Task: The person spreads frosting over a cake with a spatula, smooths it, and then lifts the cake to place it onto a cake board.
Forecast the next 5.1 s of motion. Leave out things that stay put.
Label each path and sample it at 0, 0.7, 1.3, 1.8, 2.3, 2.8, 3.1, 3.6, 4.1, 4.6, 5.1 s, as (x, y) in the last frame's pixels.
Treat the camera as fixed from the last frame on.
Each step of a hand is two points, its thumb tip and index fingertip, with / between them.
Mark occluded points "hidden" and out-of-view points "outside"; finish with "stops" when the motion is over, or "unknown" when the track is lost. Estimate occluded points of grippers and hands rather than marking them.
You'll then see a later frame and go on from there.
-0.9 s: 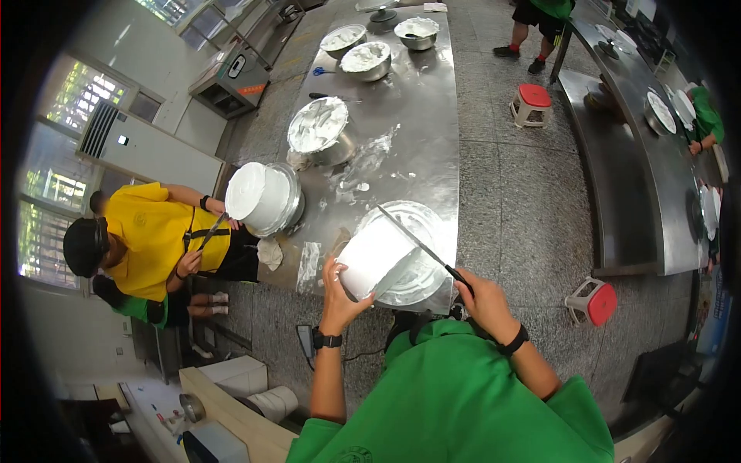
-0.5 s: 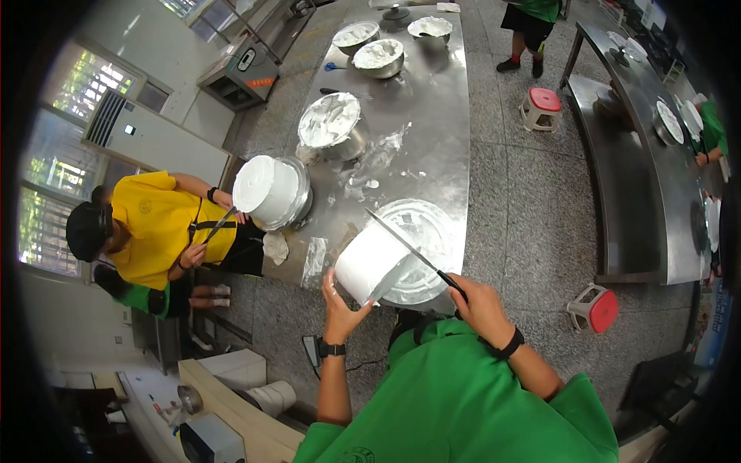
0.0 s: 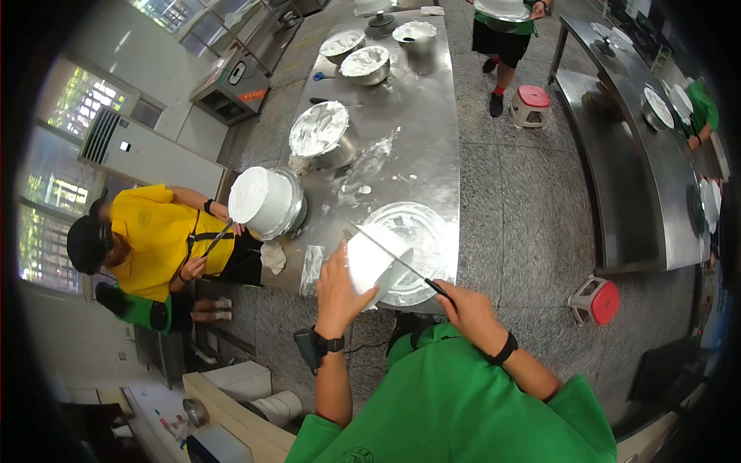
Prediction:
white frosted cake: (377, 259) (372, 267) (368, 270) (366, 275) (374, 273) (384, 266) (377, 271) (367, 273) (350, 257) (369, 266) (356, 268)
black-handled icing spatula: (405, 265) (409, 266) (387, 279) (404, 258) (419, 254) (423, 252) (408, 259) (425, 275) (393, 263) (395, 275) (403, 260)
left hand: (374, 289)/(340, 245) (371, 300)/(335, 261) (367, 307)/(329, 271) (363, 314)/(325, 284) (366, 310)/(327, 280) (387, 304)/(344, 259) (377, 305)/(343, 263) (368, 309)/(325, 284) (344, 291)/(353, 279) (353, 299)/(353, 283) (345, 299)/(349, 290)
right hand: (442, 297)/(441, 282) (441, 297)/(440, 285) (425, 305)/(423, 291) (432, 289)/(430, 279) (440, 279)/(437, 273) (453, 288)/(453, 277) (440, 292)/(439, 279) (435, 288)/(434, 282) (444, 297)/(440, 278) (445, 305)/(438, 285) (452, 297)/(448, 280)

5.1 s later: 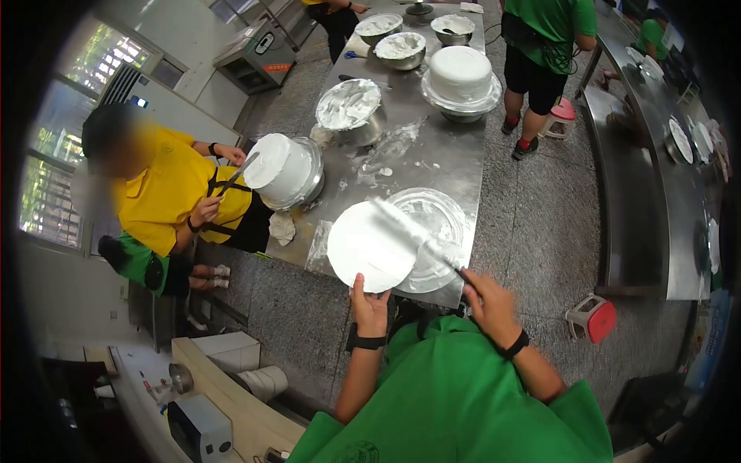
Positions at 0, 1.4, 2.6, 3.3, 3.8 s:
white frosted cake: (373, 247) (334, 249) (406, 313) (422, 234) (422, 234)
black-handled icing spatula: (426, 243) (475, 158) (445, 151) (436, 193) (444, 205)
left hand: (358, 277)/(361, 269) (327, 282)/(334, 269) (422, 348)/(416, 334) (395, 290)/(383, 297) (355, 301)/(358, 302)
right hand: (470, 287)/(468, 269) (509, 180)/(515, 204) (470, 157)/(482, 170) (478, 198)/(488, 206) (475, 207)/(483, 212)

